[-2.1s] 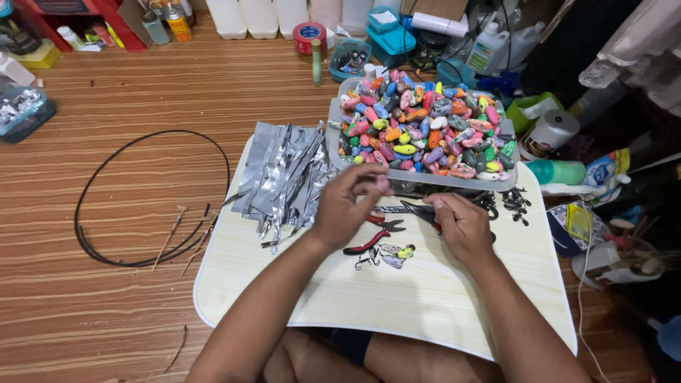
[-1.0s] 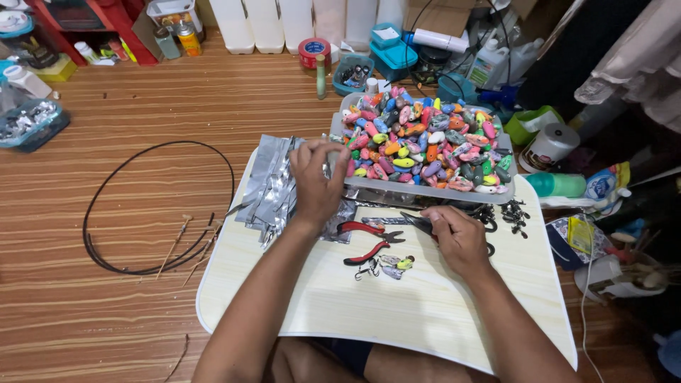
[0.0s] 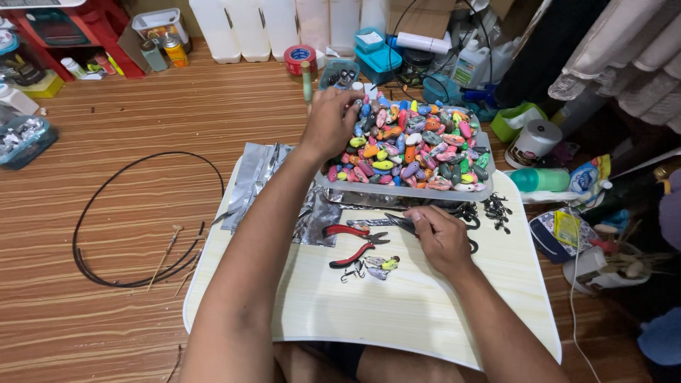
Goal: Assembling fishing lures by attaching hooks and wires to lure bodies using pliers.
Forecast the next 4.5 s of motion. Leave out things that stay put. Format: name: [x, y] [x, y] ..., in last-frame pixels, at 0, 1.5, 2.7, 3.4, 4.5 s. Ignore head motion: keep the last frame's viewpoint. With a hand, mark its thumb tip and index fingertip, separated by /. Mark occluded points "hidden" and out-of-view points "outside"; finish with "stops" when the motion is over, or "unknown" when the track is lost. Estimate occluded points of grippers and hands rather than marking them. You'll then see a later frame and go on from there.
gray-green lure body: hidden [370, 193] [375, 212] [360, 210] [360, 205]
black-handled scissors: [466, 238] [466, 238] hidden [442, 221] [454, 218]
long-nose pliers with red handles: [409, 224] [407, 221] [395, 217] [423, 234] [423, 234]
left hand: [356, 110]/[364, 99] [375, 206]/[378, 181] [373, 224]/[373, 201] [365, 214]/[358, 205] [368, 213]/[362, 200]
right hand: [417, 215]/[405, 219] [415, 211]/[403, 214] [406, 217]/[397, 209] [456, 226]/[457, 221] [470, 238]/[479, 221]

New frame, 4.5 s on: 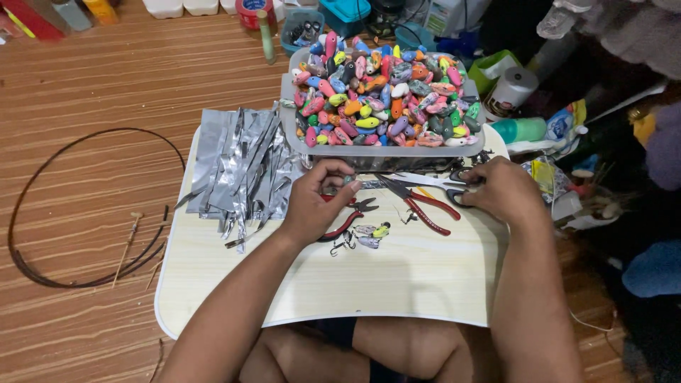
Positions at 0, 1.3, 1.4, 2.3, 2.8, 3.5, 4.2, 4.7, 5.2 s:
gray-green lure body: [349, 180] [322, 168] [320, 166] [332, 177] [339, 181] [364, 194] [363, 192] stops
black-handled scissors: [445, 185] [336, 221] [333, 227] [439, 206] [436, 203] [429, 202] [422, 199] stops
fishing hook with wire shaft: [408, 218] [408, 218] [408, 218] [408, 218] [408, 218] [408, 218] hidden hidden [385, 183]
left hand: [359, 187]/[351, 174] [309, 163]/[319, 146] [309, 163]/[317, 142] [328, 177]/[332, 163] [347, 191]/[338, 176] [363, 208]/[372, 187] [364, 210]/[368, 174] [357, 208]/[368, 174] [355, 205]/[365, 174]
right hand: [460, 204]/[468, 186] [371, 242]/[370, 246] [366, 249]/[368, 252] [464, 221]/[478, 210] [469, 213]/[477, 215] [464, 212]/[460, 206] [384, 207]/[379, 195] [385, 205]/[381, 191] [390, 187]/[387, 179]

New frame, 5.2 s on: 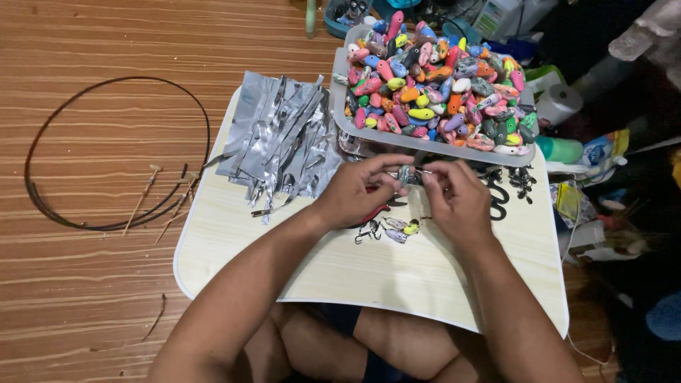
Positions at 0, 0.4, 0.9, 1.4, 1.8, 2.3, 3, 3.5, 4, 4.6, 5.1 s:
gray-green lure body: [405, 174] [410, 183] [411, 186] [414, 184] [390, 153] [388, 152] [399, 162] [400, 163] [405, 173] [411, 180] [412, 182]
fishing hook with wire shaft: [425, 172] [419, 180] [418, 182] [422, 177] [424, 182] [401, 179] [434, 175] [419, 179] [413, 192] [417, 194] [419, 197]
left hand: [390, 189]/[407, 160] [402, 195]/[415, 168] [405, 195]/[416, 171] [403, 194]/[413, 172] [389, 161]/[392, 143] [389, 161]/[386, 141] [390, 157]/[402, 142] [383, 155]/[397, 140] [391, 164]/[407, 153] [399, 173]/[414, 164] [400, 176]/[416, 167]
right hand: [427, 177]/[426, 169] [417, 186]/[421, 182] [417, 186]/[420, 181] [427, 177]/[426, 175] [426, 190]/[426, 178] [402, 190]/[402, 176] [449, 178]/[441, 170] [422, 189]/[422, 177] [414, 197]/[418, 189] [419, 196]/[423, 190] [420, 197]/[423, 192]

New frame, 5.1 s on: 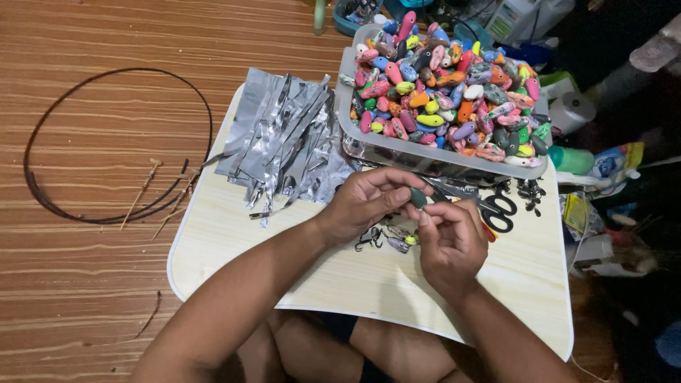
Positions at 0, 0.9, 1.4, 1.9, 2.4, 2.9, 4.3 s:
gray-green lure body: [417, 197] [421, 203] [421, 195] [409, 196] [408, 195] [412, 202] [408, 207]
left hand: [404, 189]/[422, 180] [409, 196]/[420, 191] [409, 190]/[424, 181] [417, 208]/[410, 183] [416, 206]/[407, 180] [419, 212]/[411, 190] [418, 214]/[420, 199]
right hand: [424, 211]/[428, 206] [423, 214]/[423, 211] [418, 208]/[423, 203] [400, 218]/[405, 206] [399, 221]/[405, 209] [422, 213]/[421, 207] [431, 207]/[428, 203]

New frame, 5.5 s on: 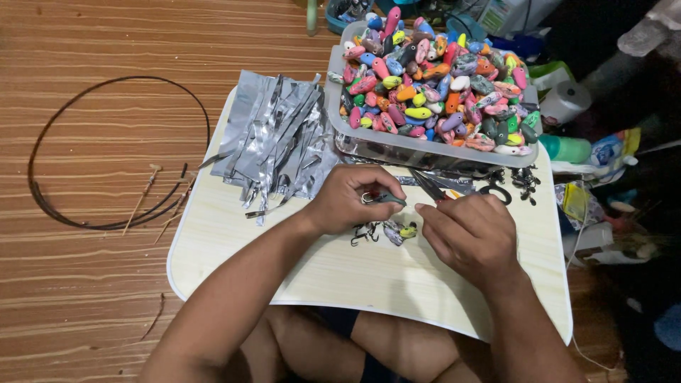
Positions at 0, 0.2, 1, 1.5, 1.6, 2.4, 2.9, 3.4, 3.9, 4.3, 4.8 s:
gray-green lure body: [389, 199] [389, 197] [391, 201] [398, 202] [398, 202] [421, 191] stops
fishing hook with wire shaft: [369, 198] [370, 196] [371, 198] [379, 202] [380, 202] [409, 188] [408, 194] [409, 190] [410, 190] [407, 186] [410, 191]
left hand: [396, 211]/[397, 199] [397, 211]/[398, 198] [395, 214]/[399, 200] [404, 211]/[408, 197] [407, 211]/[414, 198] [399, 186]/[404, 189] [404, 197]/[402, 198] [403, 194]/[404, 192] [403, 191]/[410, 185] [399, 187]/[404, 185] [401, 189]/[406, 190]
right hand: [427, 204]/[422, 210] [429, 204]/[424, 209] [434, 212]/[427, 215] [426, 214]/[418, 195] [416, 213]/[411, 198] [430, 197]/[427, 185] [426, 199]/[421, 187] [428, 199]/[426, 186] [426, 199]/[425, 185] [442, 193]/[439, 186] [449, 188]/[447, 183]

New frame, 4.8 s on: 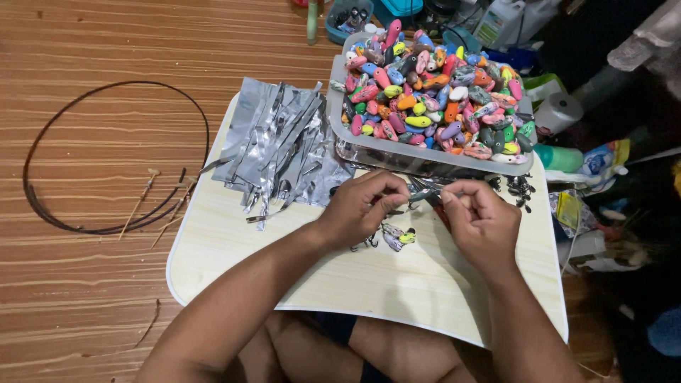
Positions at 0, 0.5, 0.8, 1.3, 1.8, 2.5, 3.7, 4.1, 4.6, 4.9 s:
gray-green lure body: [421, 196] [417, 197] [411, 204] [412, 204] [410, 204] [408, 203] [404, 189] [406, 197] [410, 208] [409, 208]
left hand: [402, 196]/[406, 197] [407, 200]/[413, 184] [414, 214]/[415, 197] [416, 206]/[414, 197] [415, 206]/[415, 201] [410, 202]/[409, 198] [396, 184]/[401, 163] [407, 197]/[413, 183] [404, 201]/[413, 196] [405, 202]/[411, 196]
right hand: [448, 195]/[446, 190] [430, 204]/[426, 196] [421, 207]/[420, 198] [426, 201]/[426, 197] [429, 199]/[429, 196] [428, 197]/[430, 194] [421, 199]/[419, 190] [414, 206]/[415, 201] [421, 212]/[419, 204] [420, 214]/[420, 205]

